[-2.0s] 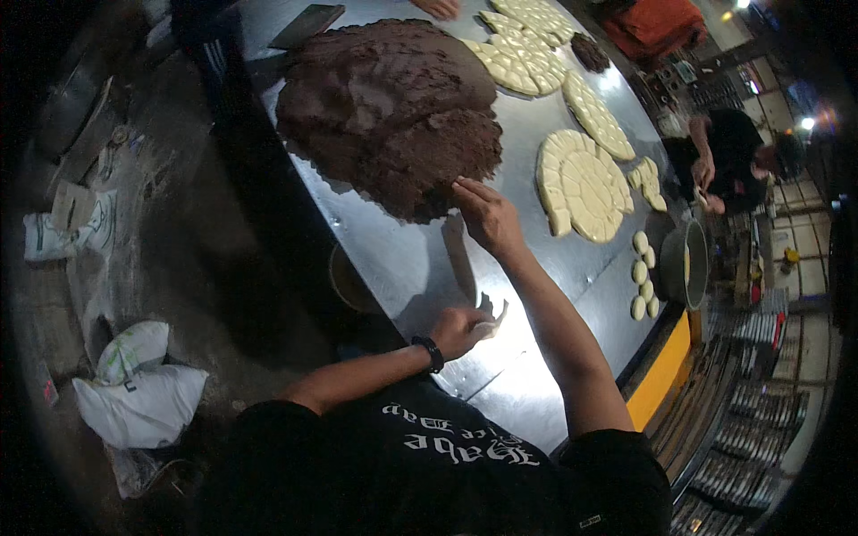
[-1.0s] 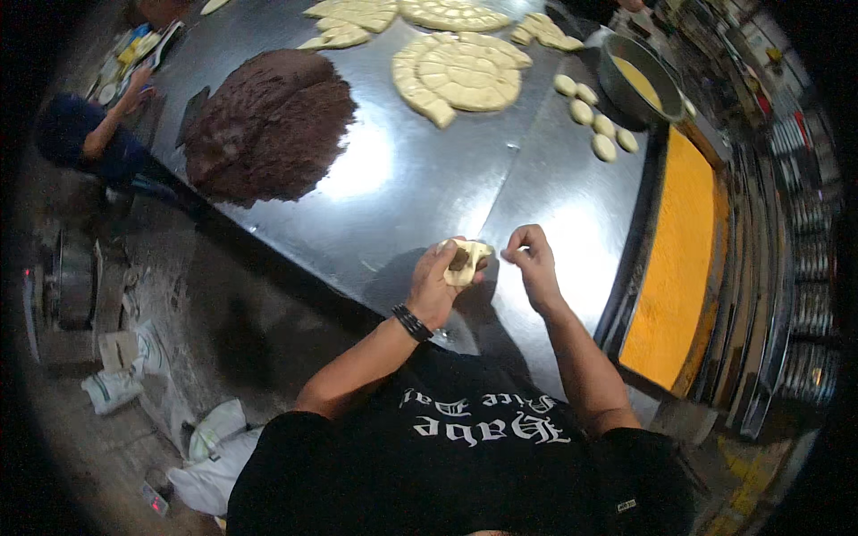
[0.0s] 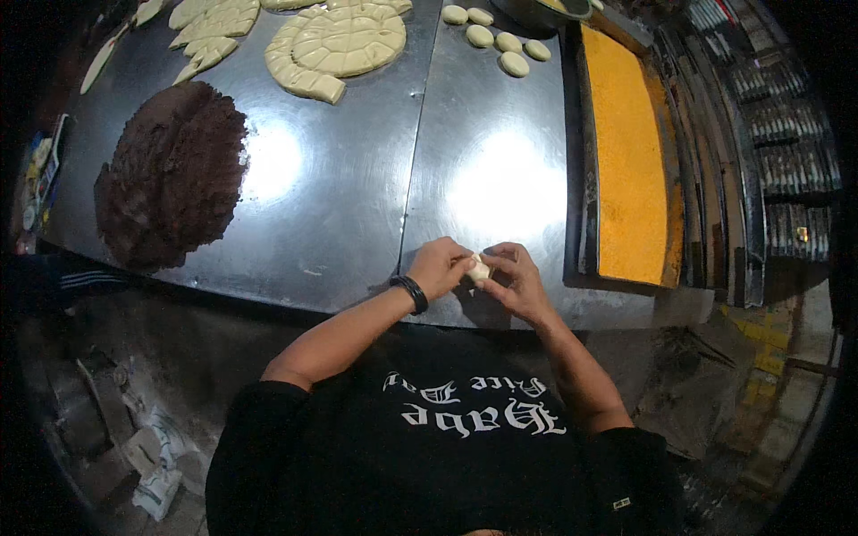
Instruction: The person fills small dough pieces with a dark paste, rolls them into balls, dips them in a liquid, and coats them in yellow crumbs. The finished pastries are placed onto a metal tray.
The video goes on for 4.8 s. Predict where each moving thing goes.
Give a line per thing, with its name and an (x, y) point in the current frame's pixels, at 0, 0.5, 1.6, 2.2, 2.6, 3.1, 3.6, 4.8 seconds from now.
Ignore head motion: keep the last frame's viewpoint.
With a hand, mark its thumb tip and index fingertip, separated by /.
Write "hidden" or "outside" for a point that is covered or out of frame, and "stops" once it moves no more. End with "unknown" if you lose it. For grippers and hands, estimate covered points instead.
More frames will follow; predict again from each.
pale dough piece: (477, 271) (468, 267) (459, 278) (543, 74) stops
pale dough piece: (330, 90) (330, 90) (330, 90) (330, 90) (332, 93) (325, 120) (406, 234) (274, 229)
left hand: (469, 264)/(468, 256) (460, 266)/(457, 241) (345, 203)/(345, 193) (348, 210)/(341, 192) (362, 207)/(353, 189) (342, 202)/(335, 188) (366, 202)/(393, 223) (254, 222)/(269, 208)
right hand: (483, 272)/(489, 260) (477, 263)/(477, 255) (461, 281)/(468, 262) (508, 110)/(508, 105) (338, 81)/(360, 80) (326, 122)/(339, 113) (402, 211)/(410, 227) (281, 196)/(265, 189)

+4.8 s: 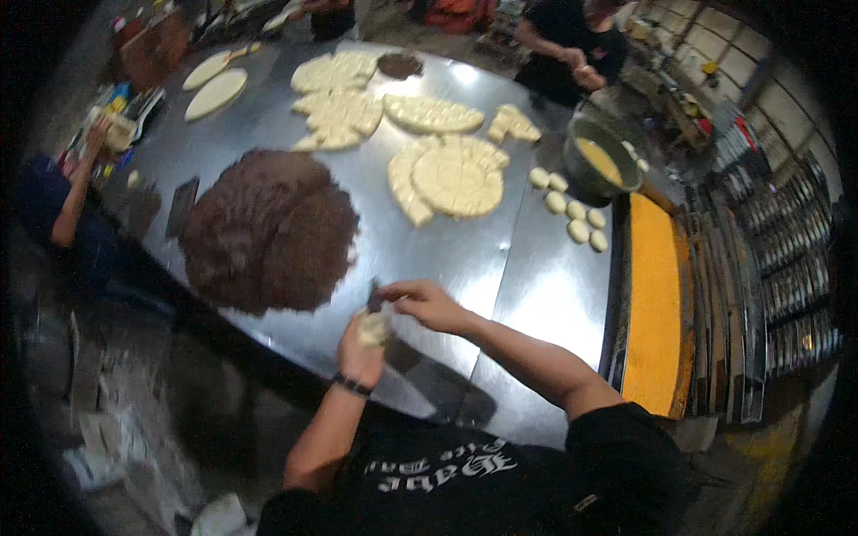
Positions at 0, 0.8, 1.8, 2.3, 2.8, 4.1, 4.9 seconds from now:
pale dough piece: (373, 328) (486, 361) (517, 389) (512, 383) (512, 392) hidden (563, 210)
left hand: (354, 316)/(370, 309) (460, 341)/(481, 330) (509, 389)/(510, 368) (505, 382)/(510, 378) (448, 391)/(451, 384) (455, 378)/(459, 369) (429, 337)/(425, 323)
right hand: (396, 306)/(380, 294) (490, 354)/(499, 341) (518, 386)/(518, 380) (524, 343)/(522, 339) (510, 346)/(505, 339) (495, 355)/(508, 333) (566, 239)/(568, 229)

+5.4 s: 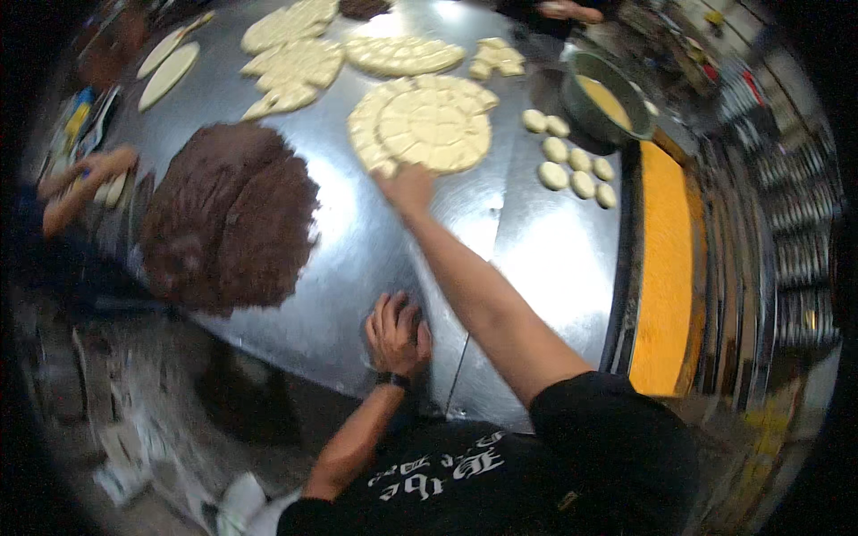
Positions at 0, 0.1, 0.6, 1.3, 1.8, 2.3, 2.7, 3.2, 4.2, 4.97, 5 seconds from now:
pale dough piece: (383, 169) (374, 168) (445, 364) (414, 344) (388, 312) (306, 326) (444, 334) (463, 322) (489, 376) (499, 372) (500, 374)
lump of dark paste: hidden hidden hidden hidden hidden (328, 239) (441, 340) hidden hidden hidden hidden
left hand: (418, 325)/(411, 308) (419, 328)/(411, 312) (406, 335)/(416, 333) (303, 357)/(346, 342) (386, 328)/(378, 320) (275, 323)/(295, 308) (419, 330)/(438, 322) (451, 334)/(464, 316) (499, 383)/(506, 374) (489, 393)/(494, 389) (483, 400)/(489, 395)
right hand: (380, 170)/(402, 169) (366, 171)/(386, 165) (433, 369)/(443, 351) (437, 369)/(430, 346) (312, 254)/(288, 245) (335, 238)/(341, 237) (468, 364)/(446, 346) (474, 358)/(473, 345) (502, 376)/(498, 366) (538, 345)/(544, 319) (552, 338)/(564, 300)

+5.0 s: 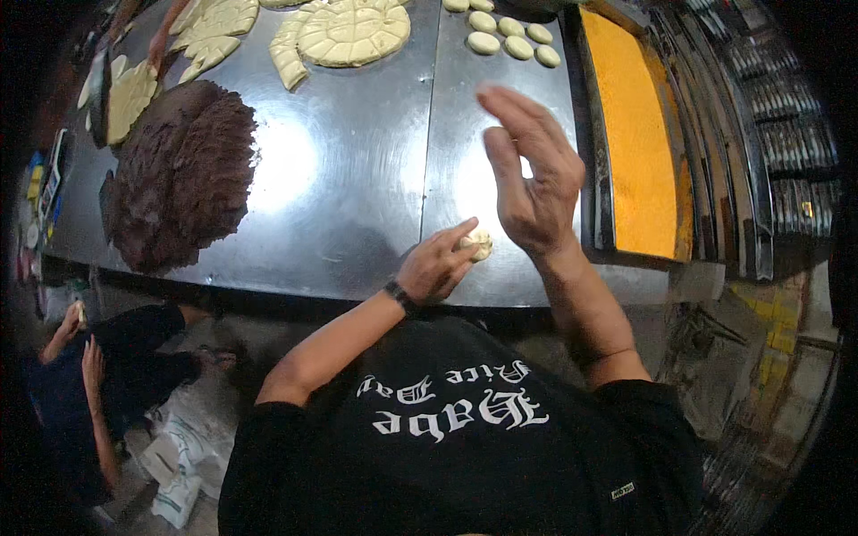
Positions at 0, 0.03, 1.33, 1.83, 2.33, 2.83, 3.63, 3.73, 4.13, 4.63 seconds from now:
pale dough piece: (477, 245) (479, 246) (488, 40) stops
pale dough piece: hidden hidden outside outside outside (395, 173) (325, 208) (326, 206) (298, 224) (336, 188)
lump of dark paste: hidden hidden hidden hidden hidden hidden hidden hidden (257, 148) (330, 182)
left hand: (462, 257)/(466, 252) (456, 266)/(461, 259) (381, 201)/(376, 186) (394, 201)/(383, 176) (404, 210)/(394, 184) (344, 154)/(379, 164) (318, 217)/(293, 211) (338, 216)/(312, 205) (299, 229)/(299, 218) (313, 189)/(329, 174)
right hand: (478, 162)/(479, 135) (483, 140)/(486, 99) (462, 65)/(458, 61) (415, 9)/(421, 12) outside (396, 174)/(407, 168) (341, 235)/(342, 217) (325, 200)/(345, 197) (267, 144)/(264, 143) (370, 202)/(340, 178)

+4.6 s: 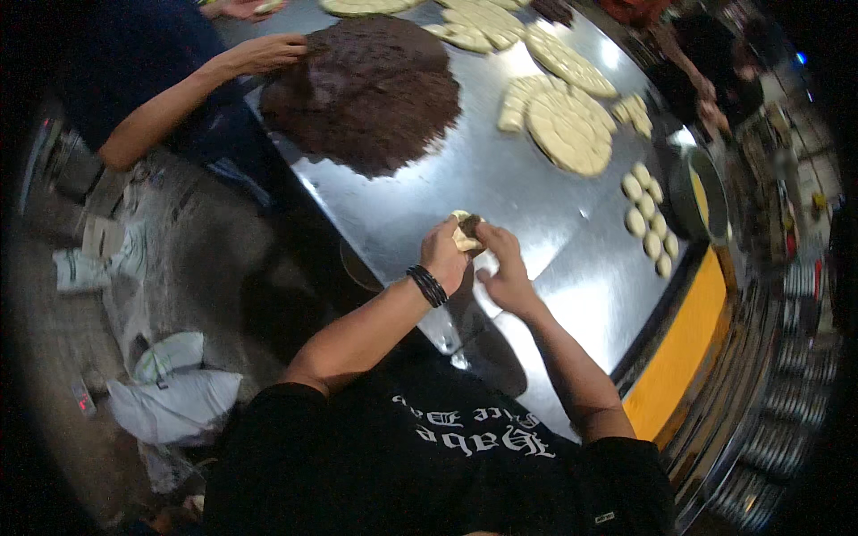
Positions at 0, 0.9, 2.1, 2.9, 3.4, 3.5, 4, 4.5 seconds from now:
pale dough piece: (464, 232) (514, 289) (534, 363) (554, 365) (540, 362) (539, 365) (556, 370) (556, 370)
lump of dark paste: (471, 226) (512, 285) hidden hidden hidden hidden hidden hidden
left hand: (450, 217)/(468, 218) (514, 275)/(523, 271) (520, 362)/(531, 366) (541, 370)/(547, 366) (502, 378)/(528, 346) (504, 384)/(531, 351) (514, 339)/(533, 319) (472, 286)/(486, 272)
right hand: (483, 266)/(480, 231) (530, 293)/(523, 294) (524, 364)/(528, 348) (552, 374)/(555, 370) (551, 363)/(555, 355) (543, 374)/(550, 364) (639, 320)/(659, 306) (574, 325)/(602, 318)

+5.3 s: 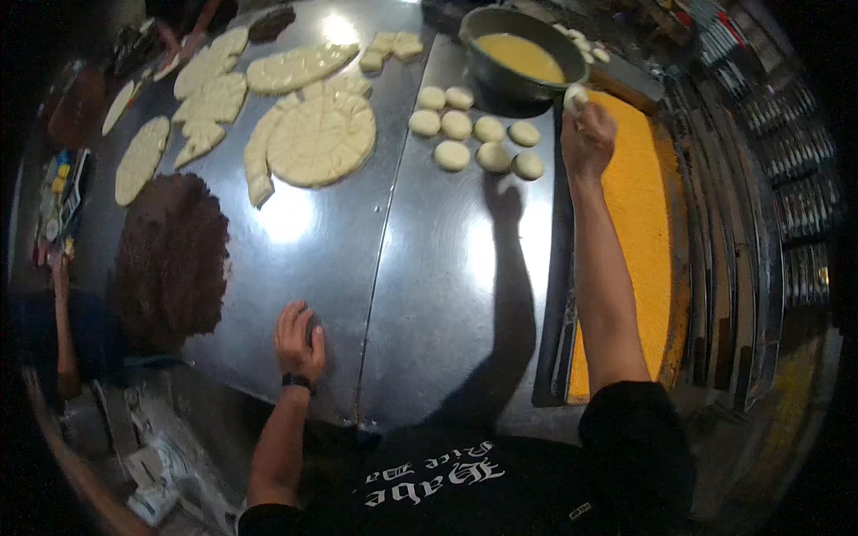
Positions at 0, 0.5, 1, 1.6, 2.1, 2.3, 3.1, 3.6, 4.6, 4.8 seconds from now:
pale dough piece: (575, 98) (547, 143) stops
pale dough piece: hidden (348, 156) (343, 168) (414, 367) (451, 352) (396, 351) (227, 403) (305, 340) (402, 396) (421, 397)
pale dough piece: hidden (352, 128) (359, 132) (537, 333) (502, 320) (488, 315) (434, 295) stops
lump of dark paste: hidden hidden hidden hidden hidden hidden (239, 275) (298, 335) hidden hidden
left hand: (315, 329)/(309, 314) (326, 328)/(318, 311) (337, 332)/(327, 310) (427, 352)/(422, 338) (436, 315)/(444, 313) (373, 337)/(400, 337) (236, 396)/(241, 384) (292, 324)/(309, 314) (407, 348)/(445, 355) (428, 395)/(428, 371)
right hand: (568, 115)/(570, 102) (367, 216)/(369, 205) (347, 143)/(370, 134) (534, 325)/(547, 310) (468, 343)/(475, 317) (412, 315)/(409, 320) (243, 280)/(239, 275) (334, 359)/(303, 331) (431, 395)/(430, 384) (444, 390)/(443, 376)

